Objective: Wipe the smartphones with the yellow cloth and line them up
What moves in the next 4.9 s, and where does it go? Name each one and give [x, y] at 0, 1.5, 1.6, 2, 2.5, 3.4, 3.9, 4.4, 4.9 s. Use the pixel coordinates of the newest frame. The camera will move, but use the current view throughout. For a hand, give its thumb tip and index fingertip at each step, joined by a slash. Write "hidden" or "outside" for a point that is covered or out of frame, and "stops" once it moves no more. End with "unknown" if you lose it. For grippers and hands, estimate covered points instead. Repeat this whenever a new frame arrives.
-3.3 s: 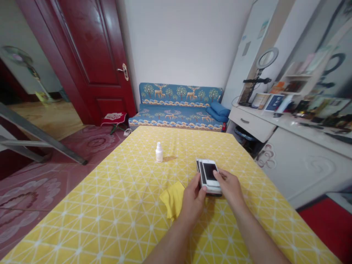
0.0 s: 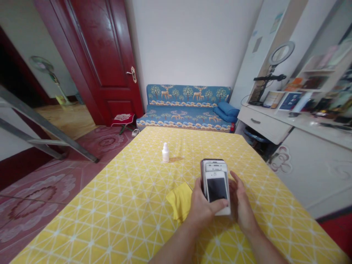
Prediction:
small white iPhone: [217, 191] [115, 169] [115, 168] [119, 165] [121, 165] [121, 167] stops
stack of smartphones: [215, 186] [116, 175] [117, 175] [120, 173] [120, 172] [121, 175] [118, 177] [119, 177] [116, 179]
left hand: [229, 202]/[211, 178] [114, 171]/[112, 167] [121, 170]/[115, 160] [127, 169]/[118, 157] [127, 174]/[120, 157] [125, 182]/[120, 156] [122, 175]/[114, 158] [121, 175]/[112, 159] [122, 178]/[114, 169]
right hand: [241, 185]/[232, 172] [236, 183]/[221, 184] [236, 183]/[220, 184] [232, 184]/[221, 184] [229, 184]/[220, 185] [223, 186]/[218, 185] [221, 187]/[218, 185] stops

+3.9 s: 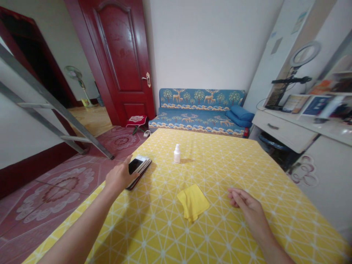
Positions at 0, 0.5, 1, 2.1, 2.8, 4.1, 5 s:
small white iPhone: [134, 165] [135, 165] [136, 164] [195, 184] [196, 181] [200, 200] [200, 188]
yellow cloth: [193, 202] [193, 202] [193, 202] [219, 188] [188, 199] [208, 189] [193, 201]
left hand: [138, 171]/[131, 155] [137, 171]/[130, 156] [137, 174]/[131, 165] [189, 181]/[198, 182] [193, 186]/[195, 188] [203, 198]/[195, 177] [195, 188]/[197, 177]
right hand: [233, 192]/[229, 190] [232, 193]/[229, 190] [231, 193]/[228, 191] [222, 188]/[220, 186] [197, 209]/[183, 197] [215, 195]/[206, 184] [200, 206]/[191, 201]

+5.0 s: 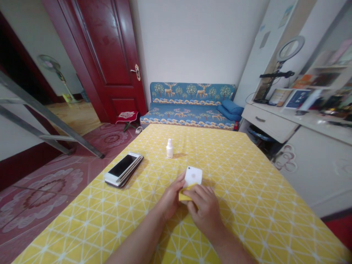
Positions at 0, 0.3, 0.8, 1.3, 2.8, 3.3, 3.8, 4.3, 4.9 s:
small white iPhone: [193, 181] [193, 189] [194, 198] [190, 194] [185, 177] [197, 192] [201, 207] [187, 177] [185, 182]
yellow cloth: [186, 194] [193, 188] [204, 180] [193, 184] [190, 185] [207, 181] [197, 183] [190, 188] [195, 188]
left hand: [187, 181]/[190, 171] [190, 181]/[194, 172] [192, 186]/[202, 185] [192, 187]/[197, 187] [188, 183]/[187, 178] [197, 191]/[200, 178] [200, 195]/[203, 195] [182, 176]/[189, 175] [184, 179]/[187, 173]
right hand: [193, 198]/[184, 194] [201, 189]/[193, 185] [209, 182]/[203, 175] [200, 189]/[192, 178] [193, 197]/[185, 192] [208, 181]/[203, 177] [203, 190]/[194, 185] [197, 200]/[192, 200] [196, 188]/[194, 185]

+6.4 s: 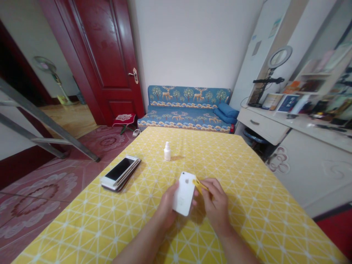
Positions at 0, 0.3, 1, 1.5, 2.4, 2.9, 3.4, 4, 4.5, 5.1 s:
small white iPhone: [185, 193] [178, 187] [164, 173] [195, 181] [212, 168] stops
larger white smartphone: [119, 169] [119, 169] [119, 169] [119, 169] [119, 169] [119, 169] [125, 164] [128, 165] [174, 179] [187, 186]
yellow cloth: [200, 185] [188, 191] [171, 209] [179, 211] [179, 211] [179, 211] [172, 210] [172, 210] [191, 188] [193, 185]
left hand: [181, 181]/[193, 184] [175, 180]/[181, 181] [167, 172]/[159, 160] [185, 185]/[178, 169] [188, 191]/[191, 184] [182, 183]/[184, 176] [127, 166]/[118, 157] [132, 170]/[117, 160] [179, 180]/[179, 179] [182, 185]/[189, 181]
right hand: [205, 187]/[198, 183] [193, 197]/[185, 189] [176, 209]/[174, 201] [201, 183]/[200, 176] [210, 176]/[211, 167] [191, 187]/[194, 173] [170, 237]/[167, 202] [171, 233]/[167, 206] [193, 187]/[189, 186] [195, 189]/[191, 185]

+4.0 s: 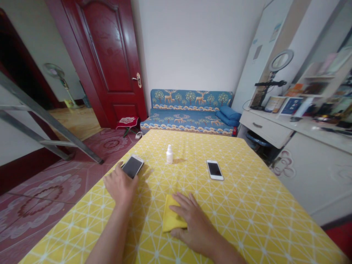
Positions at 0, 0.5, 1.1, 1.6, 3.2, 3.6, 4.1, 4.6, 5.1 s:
larger white smartphone: [131, 168] [176, 182] [189, 189] [186, 183] [177, 178] [174, 181] [185, 180] [191, 190] [195, 194]
yellow cloth: [174, 213] [193, 191] [195, 188] [183, 196] [188, 190] [191, 194] [197, 190] [201, 189] [212, 186]
left hand: [135, 172]/[121, 163] [181, 183]/[180, 182] [184, 188]/[191, 184] [184, 192]/[187, 187] [178, 181]/[184, 182] [182, 184]/[184, 184] [181, 185]/[184, 185] [188, 191]/[190, 182] [196, 208]/[198, 189]
right hand: [173, 236]/[169, 209] [195, 191]/[191, 189] [197, 193]/[193, 189] [188, 206]/[181, 196] [194, 200]/[186, 189] [194, 200]/[192, 193] [198, 195]/[195, 192] [202, 195]/[200, 189] [210, 190]/[211, 184]

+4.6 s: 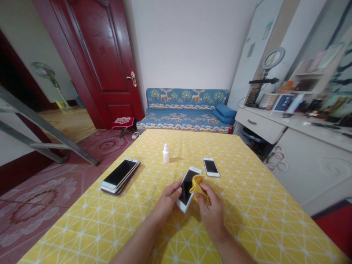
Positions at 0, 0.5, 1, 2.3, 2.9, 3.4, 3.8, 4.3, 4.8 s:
small white iPhone: [211, 167] [211, 167] [211, 167] [211, 167] [211, 167] [211, 167] [210, 167] [204, 164] [204, 164]
larger white smartphone: [188, 188] [191, 192] [187, 191] [177, 178] [230, 164] [226, 169] [221, 166] [216, 163] [217, 165]
yellow cloth: [198, 186] [209, 183] [204, 183] hidden [186, 200] [186, 200] [186, 200] [186, 200] [174, 201]
left hand: [185, 189]/[187, 180] [193, 205]/[194, 186] [181, 186]/[198, 195] [180, 183]/[172, 169] [185, 186]/[184, 177] [187, 188]/[188, 183] [188, 190]/[189, 185] [187, 190]/[188, 185] [156, 174]/[160, 168]
right hand: [198, 192]/[197, 187] [206, 187]/[207, 181] [204, 186]/[203, 180] [183, 200]/[182, 185] [235, 177]/[237, 169] [236, 175]/[235, 169] [214, 168]/[223, 161] [202, 169]/[209, 161] [171, 211]/[173, 189]

